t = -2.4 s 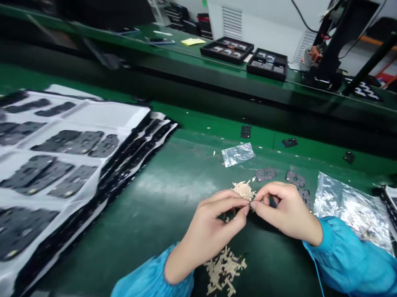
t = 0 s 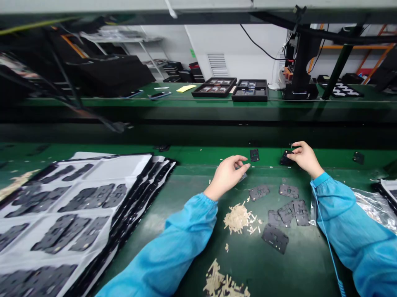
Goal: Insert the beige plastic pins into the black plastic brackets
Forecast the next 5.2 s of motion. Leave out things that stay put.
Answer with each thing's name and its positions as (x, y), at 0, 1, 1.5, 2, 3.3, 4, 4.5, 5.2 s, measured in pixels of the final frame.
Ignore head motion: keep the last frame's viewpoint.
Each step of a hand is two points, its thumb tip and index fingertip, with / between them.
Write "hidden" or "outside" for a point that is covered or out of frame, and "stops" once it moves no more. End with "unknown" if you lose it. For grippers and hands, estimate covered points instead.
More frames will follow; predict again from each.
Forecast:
black plastic bracket: (287, 159) (235, 197) (237, 194) (237, 192) (260, 207) (249, 202) (248, 205) (249, 206)
left hand: (252, 167)/(250, 164) (228, 203)/(228, 206) (225, 201)/(226, 204) (224, 197)/(227, 201) (243, 227)/(245, 200) (234, 211)/(231, 193) (233, 215)/(229, 198) (233, 216)/(230, 198)
right hand: (287, 155)/(292, 147) (269, 139)/(273, 132) (267, 137)/(270, 134) (273, 138)/(275, 134) (250, 205)/(248, 183) (250, 211)/(253, 213) (254, 215)/(252, 220) (249, 215)/(252, 218)

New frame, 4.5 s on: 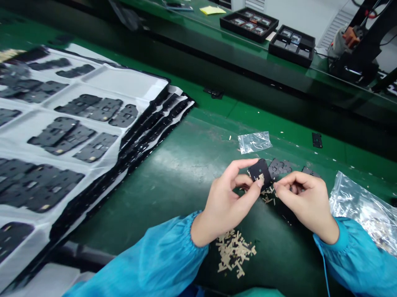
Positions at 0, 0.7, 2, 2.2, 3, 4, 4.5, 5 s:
black plastic bracket: (261, 174) (261, 175) (268, 182) (269, 184) (270, 186) (262, 175) stops
left hand: (261, 181)/(257, 162) (261, 182)/(258, 162) (267, 190)/(274, 187) (270, 192)/(271, 194) (266, 193)/(268, 201) (261, 184)/(260, 161) stops
right hand: (278, 188)/(276, 192) (274, 186)/(276, 190) (274, 189)/(277, 191) (273, 191)/(277, 193) (269, 196)/(273, 196) (281, 185)/(281, 193) stops

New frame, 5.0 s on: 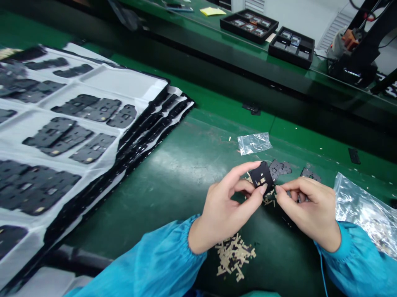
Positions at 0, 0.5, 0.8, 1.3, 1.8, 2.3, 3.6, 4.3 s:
right hand: (281, 188)/(283, 197) (280, 188)/(280, 197) (277, 190)/(277, 196) (278, 191)/(278, 195) (278, 190)/(278, 194) (276, 188)/(279, 194) (276, 185)/(277, 190) (274, 197)/(274, 195)

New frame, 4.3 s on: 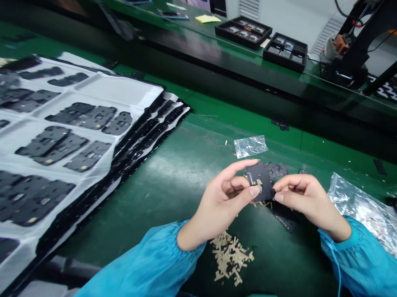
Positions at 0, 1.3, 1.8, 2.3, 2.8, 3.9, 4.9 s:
black plastic bracket: (261, 182) (304, 141) (301, 134) (294, 129) (285, 126) (299, 145) (299, 145)
left hand: (259, 187)/(257, 162) (261, 174)/(250, 155) (252, 168)/(252, 161) (255, 170)/(255, 168) (256, 171)/(256, 169) (254, 169)/(255, 168) (249, 259)/(246, 258)
right hand: (270, 199)/(270, 197) (293, 153)/(295, 169) (299, 135)/(300, 135) (297, 128)/(299, 125) (289, 130)/(291, 128) (299, 167)/(303, 168) (263, 253)/(262, 255)

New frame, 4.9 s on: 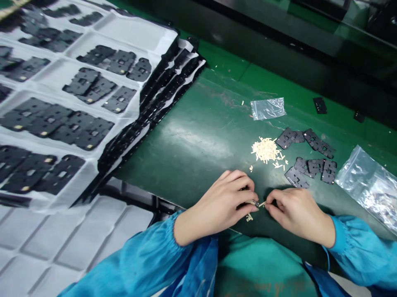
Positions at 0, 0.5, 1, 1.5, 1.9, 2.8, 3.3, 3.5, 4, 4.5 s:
small beige pin: (262, 204) (264, 204) (266, 205) (275, 174) (278, 166) (277, 165) (276, 157) stops
left hand: (258, 206)/(255, 205) (260, 203)/(260, 200) (262, 200)/(261, 198) (273, 170)/(271, 178) (276, 160)/(275, 162) (265, 154)/(268, 160) (271, 152)/(275, 158) (272, 152)/(277, 157) (275, 158)/(279, 161) (273, 157)/(277, 160)
right hand: (270, 205)/(268, 207) (271, 203)/(269, 204) (272, 207)/(273, 209) (276, 179)/(275, 181) (281, 169)/(277, 174) (284, 171)/(279, 175) (278, 161)/(276, 163) (280, 159)/(278, 162) (282, 164)/(277, 169) (281, 164)/(277, 168)

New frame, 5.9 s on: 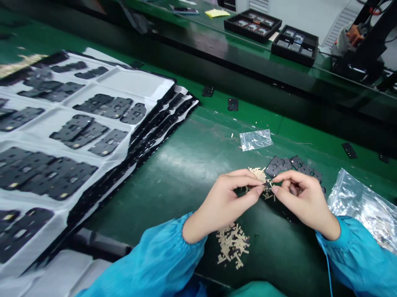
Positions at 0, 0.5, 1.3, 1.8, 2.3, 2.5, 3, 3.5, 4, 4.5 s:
black plastic bracket: (233, 104) (233, 104) (246, 106) (299, 207) (293, 178) (287, 167) (272, 170) (272, 172) stops
small beige pin: (269, 186) (267, 191) (275, 186) hidden hidden hidden (279, 180) (276, 185) stops
left hand: (262, 187)/(267, 193) (265, 192)/(270, 198) (252, 102)/(247, 98) (263, 199)/(270, 213) (274, 190)/(276, 179) (266, 173)/(264, 188) (263, 176)/(262, 183) (262, 178)/(264, 185) (262, 180)/(264, 189) (262, 179)/(262, 189)
right hand: (272, 188)/(271, 186) (269, 189)/(270, 190) (277, 185)/(280, 190) (279, 180)/(275, 153) (282, 173)/(286, 154) (275, 179)/(278, 159) (281, 183)/(281, 185) (279, 187)/(278, 191) (279, 188)/(279, 194) (279, 188)/(280, 194)

